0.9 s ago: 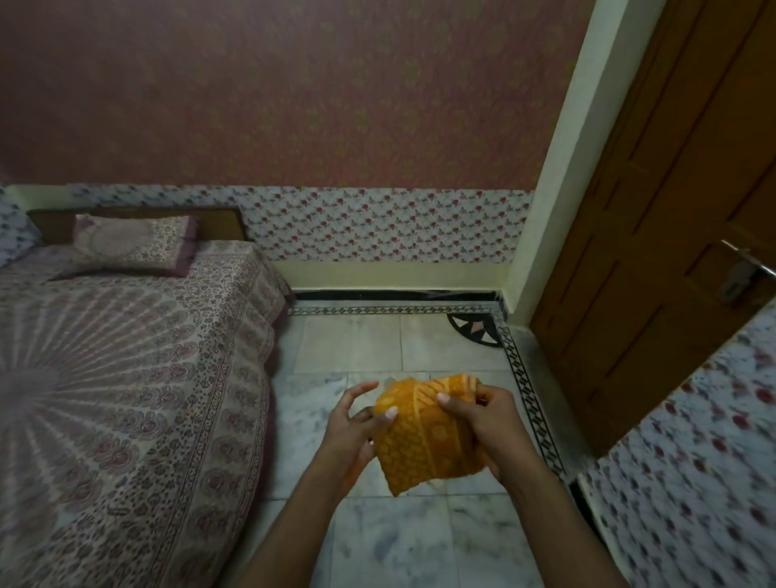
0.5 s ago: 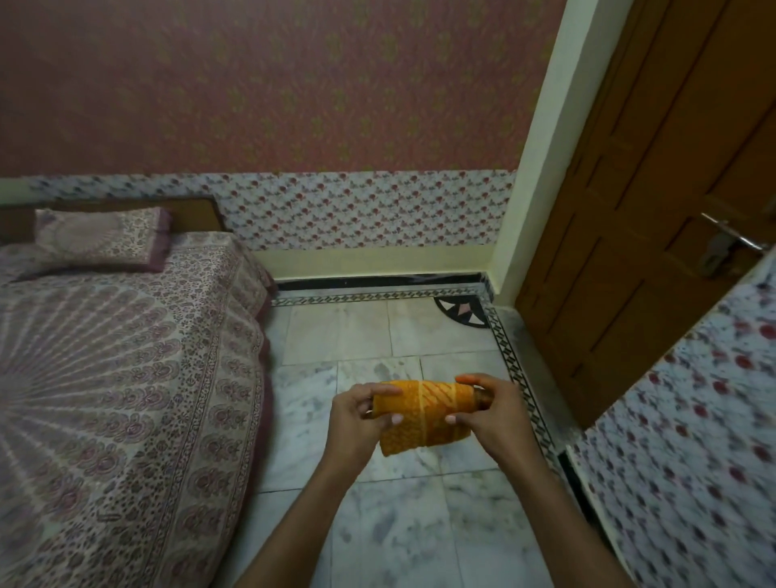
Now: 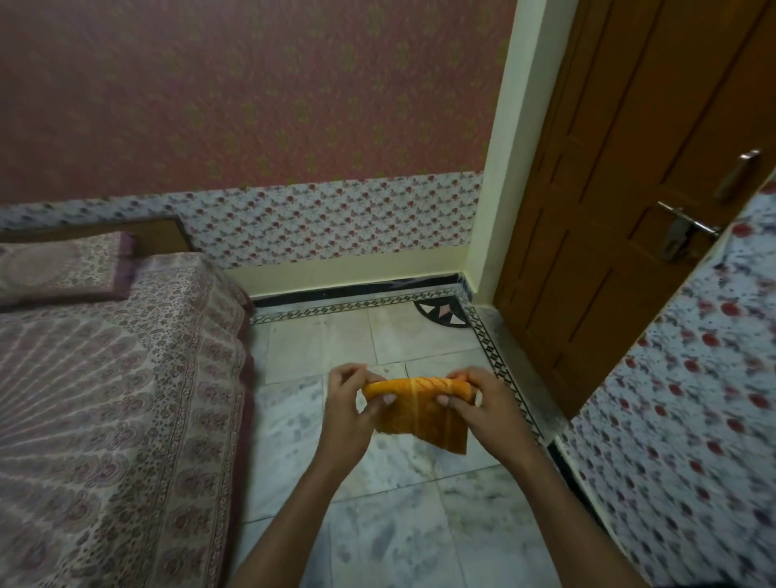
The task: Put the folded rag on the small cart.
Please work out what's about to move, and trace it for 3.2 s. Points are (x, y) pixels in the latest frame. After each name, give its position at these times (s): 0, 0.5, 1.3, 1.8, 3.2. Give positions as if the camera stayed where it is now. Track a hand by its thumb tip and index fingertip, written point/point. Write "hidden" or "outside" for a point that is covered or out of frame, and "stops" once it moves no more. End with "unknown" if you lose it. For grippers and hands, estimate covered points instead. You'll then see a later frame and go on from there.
orange patterned rag: (420, 409) (459, 438) outside outside outside
left hand: (393, 391)/(387, 387) (435, 410)/(428, 394) outside outside outside
right hand: (438, 398)/(452, 396) (474, 441)/(502, 391) outside outside outside

